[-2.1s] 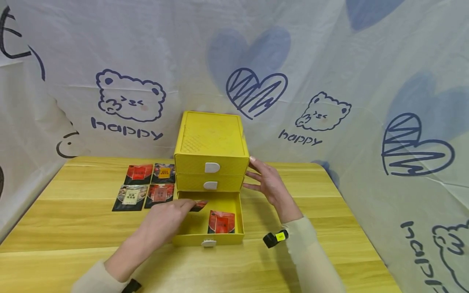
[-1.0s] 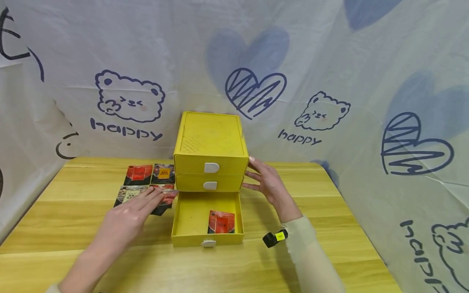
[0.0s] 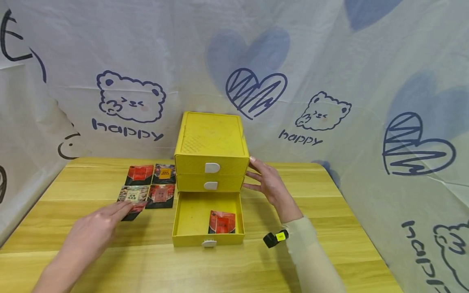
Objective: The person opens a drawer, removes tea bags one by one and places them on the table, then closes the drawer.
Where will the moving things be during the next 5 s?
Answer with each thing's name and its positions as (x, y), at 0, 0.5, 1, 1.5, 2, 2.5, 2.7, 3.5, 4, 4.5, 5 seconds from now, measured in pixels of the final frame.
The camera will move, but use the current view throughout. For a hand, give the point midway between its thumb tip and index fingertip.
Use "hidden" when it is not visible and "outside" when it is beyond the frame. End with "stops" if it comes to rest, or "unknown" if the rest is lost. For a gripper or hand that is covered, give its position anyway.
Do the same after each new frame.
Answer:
pink and black tea bag: (133, 212) (126, 221) (124, 227) (120, 231) (120, 232) (121, 230) (121, 230) (118, 229) stops
left hand: (126, 210) (122, 219) (121, 225) (122, 230) (129, 234) (128, 232) (128, 233) (150, 209) (172, 206) (192, 208) (211, 215)

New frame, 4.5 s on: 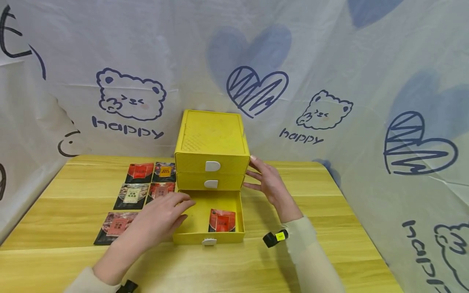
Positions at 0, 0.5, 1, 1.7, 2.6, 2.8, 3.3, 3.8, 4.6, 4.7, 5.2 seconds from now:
red and black tea bag: (222, 221) (222, 221) (222, 221) (226, 223) (225, 221) (225, 219) (224, 215) (223, 212) (221, 210) (220, 209) (219, 205)
left hand: (192, 207) (211, 213) (216, 216) (219, 221) (218, 221) (218, 221) (218, 219) (217, 215) (211, 209) (211, 209) (213, 204)

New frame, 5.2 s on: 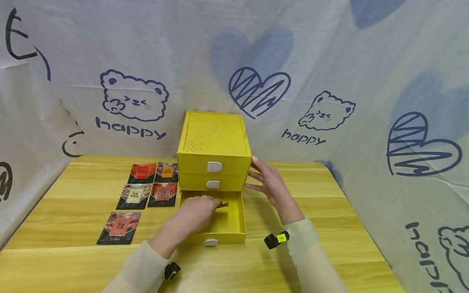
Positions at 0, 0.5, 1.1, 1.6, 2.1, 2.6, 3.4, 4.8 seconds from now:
red and black tea bag: (221, 205) (216, 201) (203, 191) (184, 185) (175, 192) (165, 208) (163, 218) (161, 224)
left hand: (215, 204) (214, 200) (197, 191) (177, 187) (166, 192) (158, 204) (161, 213) (167, 227)

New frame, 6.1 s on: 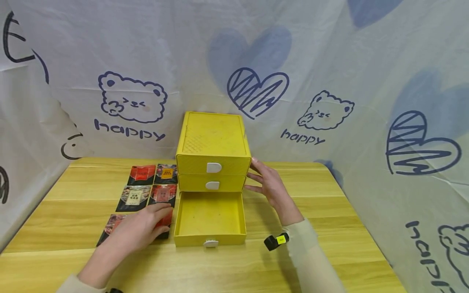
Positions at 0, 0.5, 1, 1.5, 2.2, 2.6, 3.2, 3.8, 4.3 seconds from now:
yellow drawer with white pull tab: (210, 220) (210, 220) (210, 220) (210, 220) (210, 219) (209, 218) (209, 213) (210, 208) (210, 204)
left hand: (174, 215) (190, 209) (210, 229) (217, 243) (216, 241) (215, 238) (214, 226) (214, 217) (216, 209)

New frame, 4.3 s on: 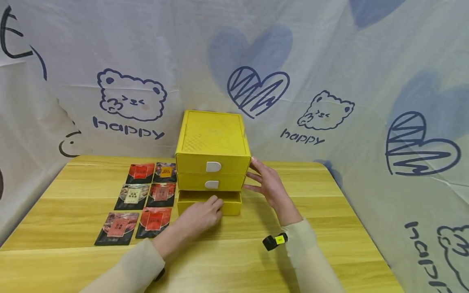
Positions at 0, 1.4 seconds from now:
left hand: (215, 209) (216, 197)

